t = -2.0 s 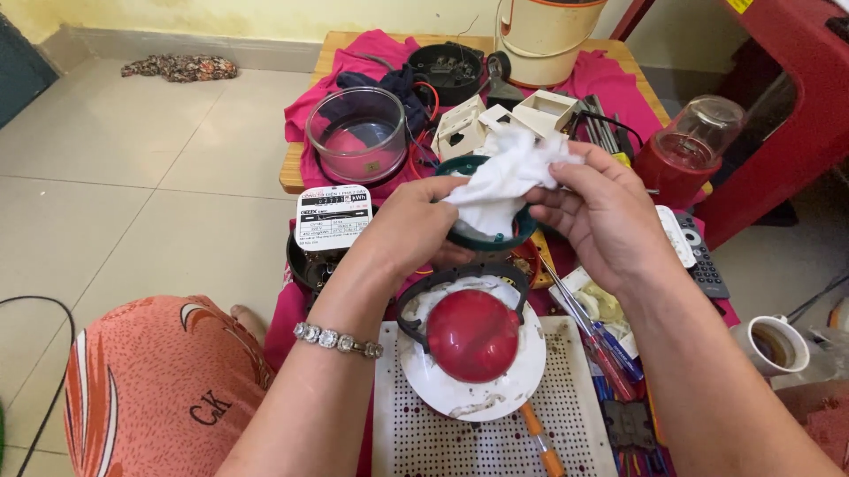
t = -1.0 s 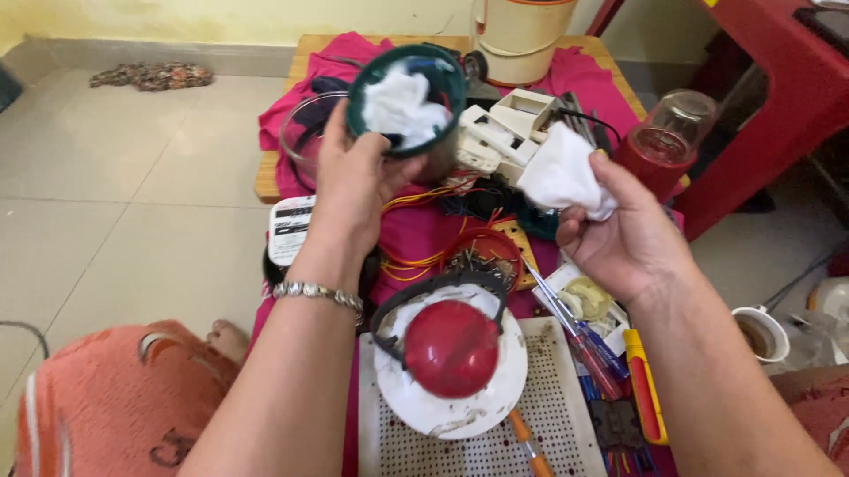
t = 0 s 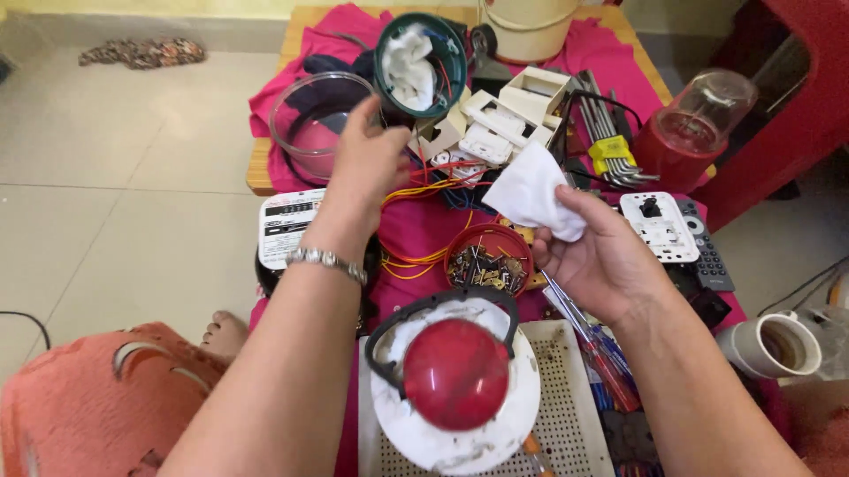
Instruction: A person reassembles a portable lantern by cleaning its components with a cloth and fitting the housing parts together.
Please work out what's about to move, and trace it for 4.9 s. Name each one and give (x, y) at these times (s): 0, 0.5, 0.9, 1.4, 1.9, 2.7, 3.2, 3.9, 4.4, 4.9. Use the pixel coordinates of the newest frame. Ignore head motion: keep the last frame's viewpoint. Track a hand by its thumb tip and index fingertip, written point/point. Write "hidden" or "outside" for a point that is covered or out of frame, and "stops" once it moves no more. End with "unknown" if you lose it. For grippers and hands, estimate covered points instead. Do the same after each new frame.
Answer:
white cleaning cloth: (533, 193) (615, 182) (540, 167) (467, 203) (474, 182) (516, 185) (482, 216) (523, 222) (539, 232) (519, 231)
red and white lantern with black handle: (454, 379) (454, 379) (449, 256) (448, 270) (452, 275) (467, 266) (460, 273) (477, 277) (481, 272) (473, 271)
left hand: (406, 132)/(374, 101) (408, 185)/(409, 169) (393, 201)/(413, 188) (409, 210)/(434, 198) (421, 220)/(443, 207) (414, 212)/(439, 198) (417, 213)/(439, 203) (426, 216)/(455, 214) (430, 214)/(454, 206) (425, 213)/(452, 206)
right hand: (563, 181)/(550, 202) (651, 175)/(633, 172) (544, 180)/(544, 148) (468, 267)/(452, 235) (448, 224)/(447, 226) (523, 182)/(515, 164) (461, 265)/(452, 244) (516, 242)/(513, 231) (517, 272)/(514, 252) (493, 276)/(485, 262)

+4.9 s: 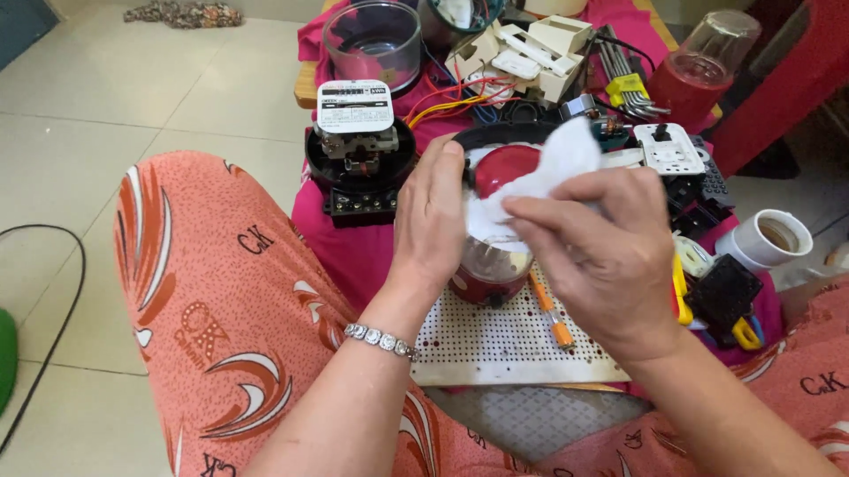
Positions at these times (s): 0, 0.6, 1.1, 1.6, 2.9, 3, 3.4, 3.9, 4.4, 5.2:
white cleaning cloth: (554, 167) (565, 172) (611, 182) (597, 218) (538, 262) (566, 247) (540, 245) (534, 245) (636, 215) (607, 205)
red and white lantern with black handle: (501, 215) (511, 214) (522, 214) (518, 213) (531, 214) (529, 216) (531, 213) stops
left hand: (446, 151)/(475, 148) (454, 151)/(482, 147) (456, 157)/(481, 148) (455, 166)/(480, 149) (464, 169)/(488, 152) (465, 170)/(489, 151) (469, 173)/(491, 152) (469, 174)/(494, 158) (463, 165)/(488, 152) (505, 174)/(488, 142)
right hand: (523, 222)/(515, 204) (532, 216)/(529, 200) (591, 186)/(601, 181) (580, 215)/(587, 215) (508, 258)/(514, 250) (551, 247)/(559, 243) (516, 241)/(519, 231) (511, 243)/(516, 237) (615, 217)/(619, 207) (629, 189)/(620, 183)

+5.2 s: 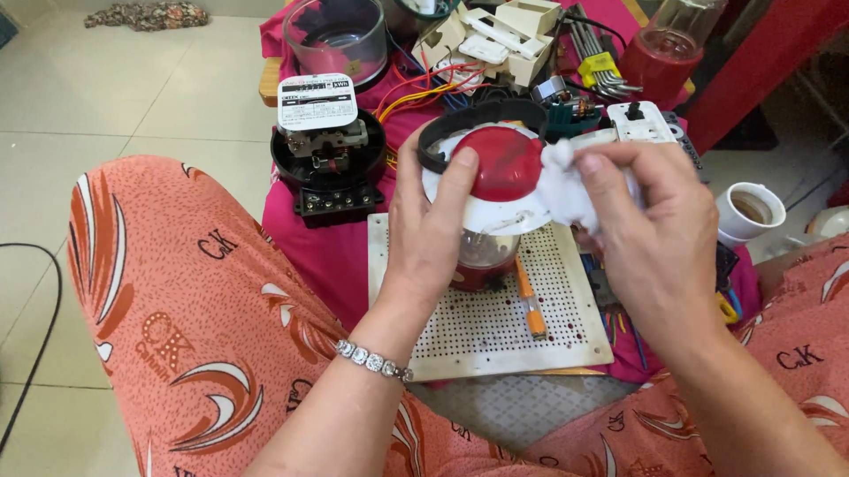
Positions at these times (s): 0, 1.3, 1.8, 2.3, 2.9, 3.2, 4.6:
white cleaning cloth: (570, 186) (583, 171) (562, 169) (567, 215) (559, 205) (523, 153) (589, 148)
red and white lantern with black handle: (491, 196) (480, 201) (470, 212) (460, 220) (462, 222) (470, 228) (488, 221)
left hand: (466, 161)/(450, 129) (445, 173)/(456, 140) (434, 146)/(459, 138) (430, 152)/(469, 139) (438, 152)/(481, 126) (445, 160)/(482, 151) (413, 139)/(467, 152)
right hand: (591, 168)/(582, 163) (576, 135)/(565, 122) (536, 172)/(537, 160) (540, 212)/(535, 204) (541, 197)/(535, 184) (509, 151)/(501, 154) (578, 124)/(579, 120)

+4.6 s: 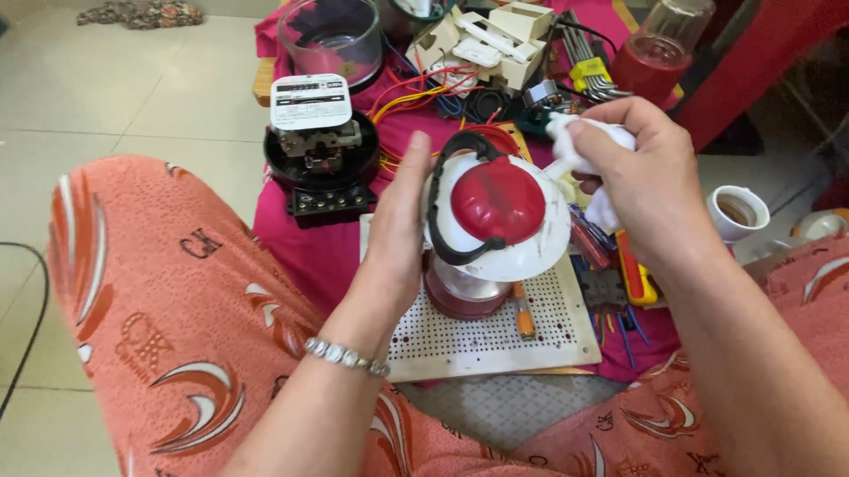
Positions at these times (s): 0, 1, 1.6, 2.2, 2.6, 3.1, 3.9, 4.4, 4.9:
white cleaning cloth: (592, 156) (539, 154) (567, 181) (538, 152) (524, 213) (533, 203) (587, 144) (523, 100) (548, 193)
red and white lantern with black handle: (488, 228) (518, 260) (500, 232) (496, 228) (486, 225) (488, 226) (510, 231) (513, 240) (519, 253)
left hand: (415, 144)/(469, 158) (485, 179)/(514, 164) (459, 160)/(482, 143) (457, 154)/(481, 138) (454, 148)/(476, 134) (455, 153)/(476, 141) (461, 120)/(513, 126) (471, 109)/(532, 141) (410, 78)/(535, 104)
right hand: (581, 132)/(582, 128) (516, 160)/(515, 177) (546, 164)/(533, 167) (517, 147)/(503, 148) (512, 210)/(504, 185) (530, 204)/(525, 181) (600, 94)/(578, 99) (526, 78)/(511, 105) (532, 211)/(528, 173)

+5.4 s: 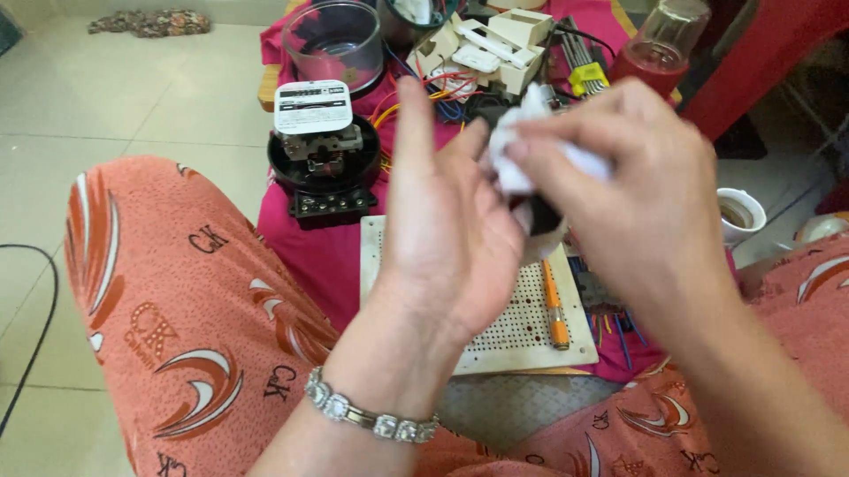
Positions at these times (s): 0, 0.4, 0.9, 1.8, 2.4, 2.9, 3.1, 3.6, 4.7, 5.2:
white cleaning cloth: (533, 146) (494, 123) (589, 215) (521, 228) (548, 191) (547, 224) (554, 198) (544, 210) (570, 182) (502, 134)
red and white lantern with black handle: (531, 223) (543, 222) (474, 211) (478, 201) (484, 209) (469, 200) (466, 193) (459, 200) (475, 217) (481, 232)
left hand: (398, 90)/(513, 112) (411, 106)/(557, 120) (474, 128)/(488, 120) (463, 146)/(484, 130) (474, 154)/(497, 140) (455, 123)/(416, 107) (444, 129)/(418, 116) (420, 123)/(424, 132) (384, 98)/(432, 159) (410, 97)/(443, 166)
right hand: (523, 152)/(527, 131) (494, 107)/(490, 120) (612, 180)/(607, 158) (507, 224)/(517, 207) (550, 152)/(530, 160) (531, 205)/(532, 192) (532, 160)/(532, 158) (524, 198)/(517, 170) (537, 159)/(528, 162) (482, 145)/(474, 149)

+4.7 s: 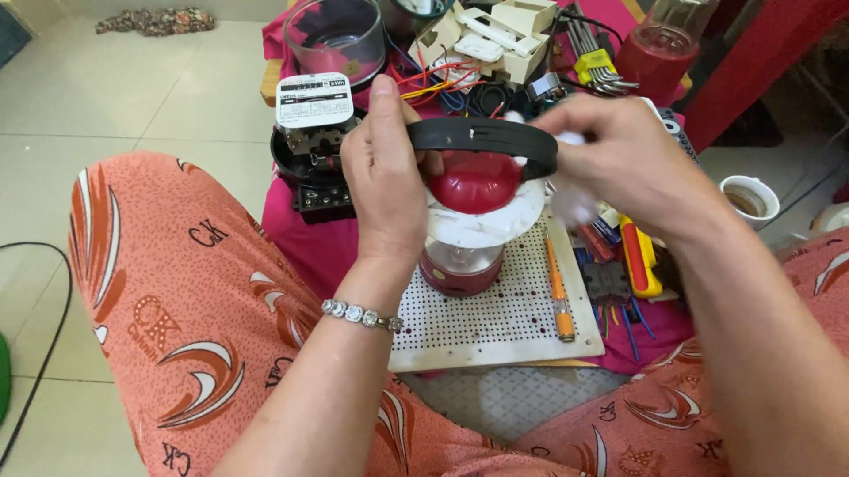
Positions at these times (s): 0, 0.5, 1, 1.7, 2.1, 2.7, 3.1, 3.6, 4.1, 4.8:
white cleaning cloth: (570, 172) (500, 124) (572, 157) (441, 189) (535, 176) (536, 183) (524, 186) (501, 169) (497, 171) (415, 230)
red and white lantern with black handle: (472, 209) (479, 224) (452, 191) (446, 200) (476, 193) (488, 189) (469, 183) (426, 173) (418, 174) (389, 173)
left hand: (376, 89)/(428, 150) (403, 88)/(439, 157) (318, 76)/(357, 110) (322, 148)/(353, 163) (407, 95)/(403, 140) (437, 119)/(403, 142) (494, 147)/(435, 165) (360, 114)/(412, 133) (371, 123)/(389, 131) (366, 136)/(360, 160)
right hand: (537, 149)/(527, 152) (480, 136)/(473, 140) (575, 142)/(569, 113) (435, 187)/(454, 166) (539, 176)/(536, 178) (551, 170)/(533, 195) (531, 181)/(530, 192) (508, 169)/(496, 196) (493, 183)/(489, 217) (420, 248)/(402, 214)

